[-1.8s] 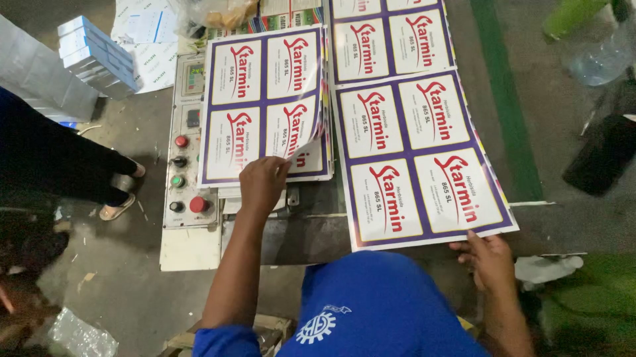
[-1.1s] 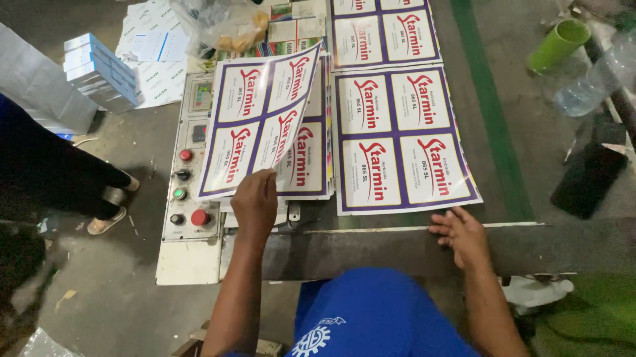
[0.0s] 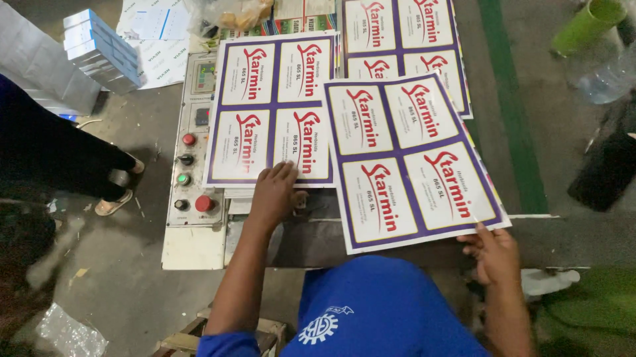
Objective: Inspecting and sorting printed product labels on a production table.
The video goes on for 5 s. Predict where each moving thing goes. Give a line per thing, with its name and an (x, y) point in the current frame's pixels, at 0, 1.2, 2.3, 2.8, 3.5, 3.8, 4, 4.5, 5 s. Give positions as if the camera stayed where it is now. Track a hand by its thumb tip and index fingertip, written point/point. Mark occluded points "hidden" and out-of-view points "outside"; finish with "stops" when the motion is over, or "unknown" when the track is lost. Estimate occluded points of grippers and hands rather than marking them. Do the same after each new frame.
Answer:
purple Starmin label sheet: (405, 159) (392, 8) (392, 8) (392, 8) (392, 8) (392, 8) (392, 8) hidden hidden
purple Starmin label sheet: (273, 109) (292, 129) (431, 158) (426, 156) (408, 37) stops
purple Starmin label sheet: hidden (278, 50) (276, 111) (276, 107) (278, 131) (320, 160) (334, 161) (411, 159) (429, 164)
purple Starmin label sheet: hidden hidden hidden hidden (263, 97) (263, 97) (263, 97) (263, 97) (280, 104)
left hand: (305, 194)/(294, 167) (315, 193)/(313, 188) (296, 183)/(295, 185) (297, 176)/(293, 174) (319, 193)/(318, 189) (390, 228)/(386, 220) (387, 228)/(384, 217) (301, 190)/(297, 175) (281, 168)/(279, 169)
right hand: (479, 224)/(476, 219) (466, 212)/(462, 204) (491, 241)/(489, 231) (479, 244)/(474, 238) (457, 214)/(451, 207) (400, 223)/(391, 220) (411, 219)/(406, 215) (482, 234)/(480, 228) (494, 247)/(490, 241)

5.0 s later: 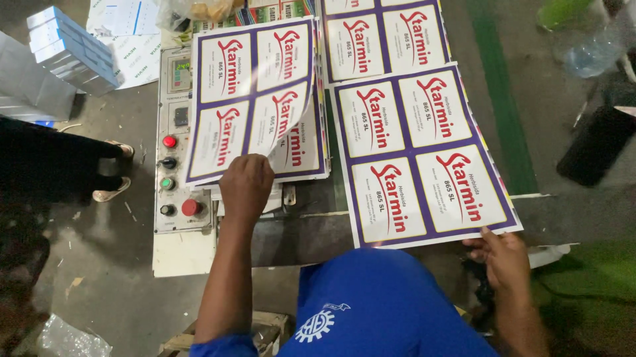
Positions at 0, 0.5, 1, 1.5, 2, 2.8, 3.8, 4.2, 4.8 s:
purple Starmin label sheet: (415, 154) (400, 130) (396, 78) (396, 78) (396, 78) (396, 78) (396, 78) (396, 78) hidden
purple Starmin label sheet: (253, 99) (268, 120) (316, 151) (361, 148) (417, 148) (403, 130) (406, 30) stops
purple Starmin label sheet: hidden (247, 89) (247, 89) (247, 89) (256, 101) (263, 110) (305, 184) (399, 155) (448, 152)
purple Starmin label sheet: hidden hidden hidden hidden hidden hidden (228, 100) (228, 100) (277, 102)
left hand: (266, 163)/(264, 164) (284, 176)/(281, 175) (373, 214)/(368, 211) (326, 183)/(324, 175) (290, 175)/(287, 170) (271, 157)/(266, 159) (390, 214)/(391, 200) (329, 175)/(315, 156) (285, 164)/(281, 163)
right hand: (485, 229)/(480, 224) (456, 198)/(454, 193) (402, 213)/(393, 203) (433, 208)/(429, 203) (484, 223)/(480, 216) (449, 202)/(447, 196) (398, 191)/(392, 192) (462, 192)/(458, 191) (481, 225)/(477, 219)

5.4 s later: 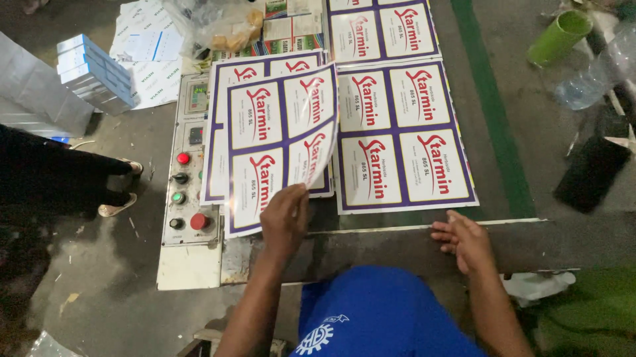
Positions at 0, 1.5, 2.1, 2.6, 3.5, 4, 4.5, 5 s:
purple Starmin label sheet: (283, 144) (410, 175) (394, 146) (375, 51) stops
purple Starmin label sheet: (243, 75) (269, 123) (283, 135) (343, 164) (414, 169) (407, 169) (381, 128) (381, 128)
purple Starmin label sheet: hidden hidden (219, 124) (219, 124) (268, 121) (267, 119) (288, 133) (341, 174)
left hand: (306, 195)/(303, 188) (286, 186)/(284, 189) (303, 192)/(302, 189) (400, 238)/(395, 231) (293, 187)/(291, 191) (288, 175)/(283, 176) (305, 188)/(304, 184) (403, 249)/(398, 237)
right hand: (454, 218)/(449, 212) (481, 252)/(477, 247) (460, 213)/(455, 214) (414, 230)/(406, 220) (485, 249)/(484, 243) (468, 249)/(465, 242) (458, 217)/(454, 212) (408, 233)/(400, 235)

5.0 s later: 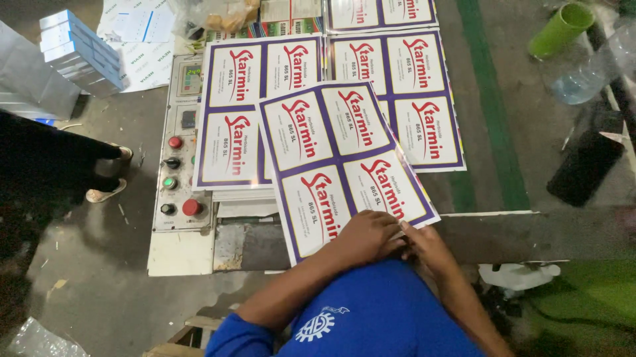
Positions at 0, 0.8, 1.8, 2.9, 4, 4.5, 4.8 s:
purple Starmin label sheet: (341, 164) (416, 160) (399, 122) outside stops
purple Starmin label sheet: (250, 107) (250, 107) (271, 104) (327, 114) (399, 113) (380, 15) (380, 15)
purple Starmin label sheet: hidden hidden hidden (241, 100) (265, 103) (263, 99) (283, 99)
left hand: (401, 241)/(396, 229) (300, 184)/(297, 178) (280, 178)/(277, 174) (384, 218)/(382, 208) (296, 177)/(293, 178) (254, 154)/(253, 153) (338, 187)/(338, 180)
right hand: (405, 225)/(397, 227) (471, 235)/(469, 231) (450, 198)/(447, 194) (390, 211)/(381, 213) (454, 211)/(451, 209) (451, 192)/(450, 185) (417, 197)/(410, 190)

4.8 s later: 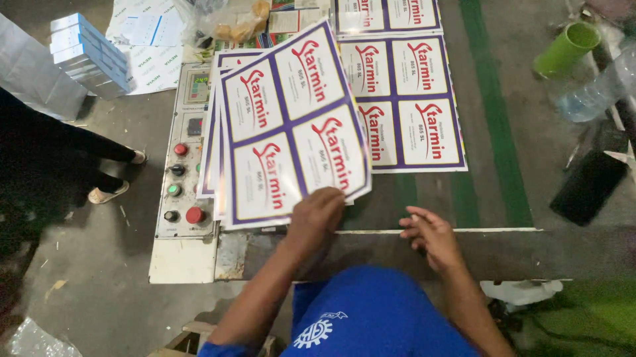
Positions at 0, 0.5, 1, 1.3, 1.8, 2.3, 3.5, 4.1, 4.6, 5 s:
purple Starmin label sheet: (293, 127) (351, 161) (409, 171) (409, 171) outside stops
purple Starmin label sheet: (301, 161) (301, 161) (273, 127) (270, 133) (269, 136) (303, 145) (428, 183) (404, 140) (312, 49) (312, 49)
purple Starmin label sheet: hidden hidden hidden hidden hidden (234, 122) (274, 134) (264, 150) (300, 145) (359, 148)
left hand: (341, 206)/(342, 199) (365, 229)/(364, 217) (306, 203)/(302, 187) (293, 191)/(284, 196) (274, 183)/(271, 183) (353, 208)/(358, 198) (282, 206)/(282, 193) (280, 212)/(283, 197) (336, 214)/(340, 197) (331, 196)/(327, 179)
right hand: (419, 217)/(412, 209) (414, 228)/(411, 221) (475, 246)/(472, 241) (473, 248)/(470, 244) (461, 211)/(454, 209) (415, 221)/(408, 210) (478, 261)/(475, 255) (450, 200)/(448, 198) (383, 222)/(376, 210) (427, 216)/(424, 214)

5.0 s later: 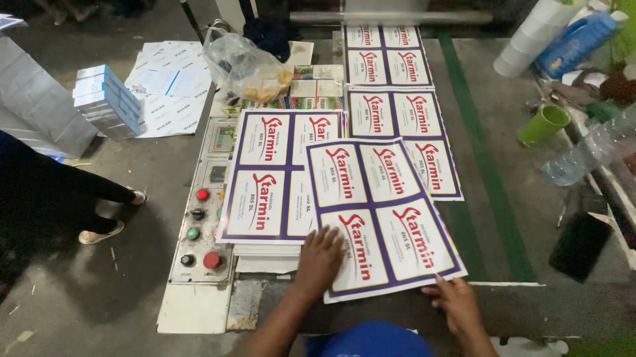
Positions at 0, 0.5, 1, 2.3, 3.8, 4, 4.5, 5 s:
purple Starmin label sheet: (378, 210) (427, 222) (431, 227) (407, 101) (407, 101) (407, 101) (407, 101) hidden
purple Starmin label sheet: (278, 171) (319, 173) (352, 187) (386, 222) (427, 178) stops
purple Starmin label sheet: hidden hidden (340, 221) (340, 221) (325, 195) (346, 222) (405, 220) (433, 234)
purple Starmin label sheet: hidden hidden hidden hidden (334, 159) (334, 159) (334, 159) (364, 168)
left hand: (347, 255)/(343, 237) (320, 247)/(320, 241) (308, 239)/(305, 236) (336, 253)/(334, 244) (366, 266)/(366, 259) (409, 296)/(407, 283) (324, 261)/(319, 237) (309, 227)/(304, 228)
right hand: (438, 277)/(435, 274) (491, 300)/(485, 296) (478, 306)/(472, 301) (448, 288)/(445, 286) (450, 290)/(444, 280) (411, 289)/(403, 282) (469, 295)/(466, 291) (499, 322)/(497, 316)

